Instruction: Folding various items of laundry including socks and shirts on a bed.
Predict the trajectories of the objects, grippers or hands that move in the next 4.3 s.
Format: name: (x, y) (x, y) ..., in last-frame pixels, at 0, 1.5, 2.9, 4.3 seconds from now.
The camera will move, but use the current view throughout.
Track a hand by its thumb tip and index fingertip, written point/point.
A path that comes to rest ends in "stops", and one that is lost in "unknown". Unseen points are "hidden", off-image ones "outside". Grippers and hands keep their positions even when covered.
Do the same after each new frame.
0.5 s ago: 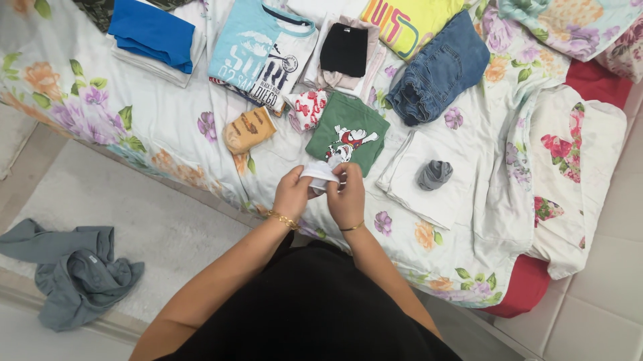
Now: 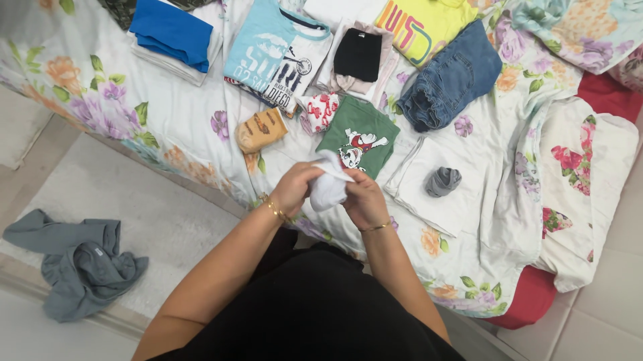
white pair of socks: (328, 183) (400, 203) (405, 185) (391, 190)
rolled gray socks: (442, 182) (442, 182) (435, 192) (380, 179)
left hand: (321, 168)/(335, 169) (405, 178)/(396, 180) (416, 189)/(412, 180) (376, 172)/(372, 170)
right hand: (346, 185)/(341, 171) (421, 201)/(410, 204) (440, 191)/(443, 174) (449, 196)/(434, 200)

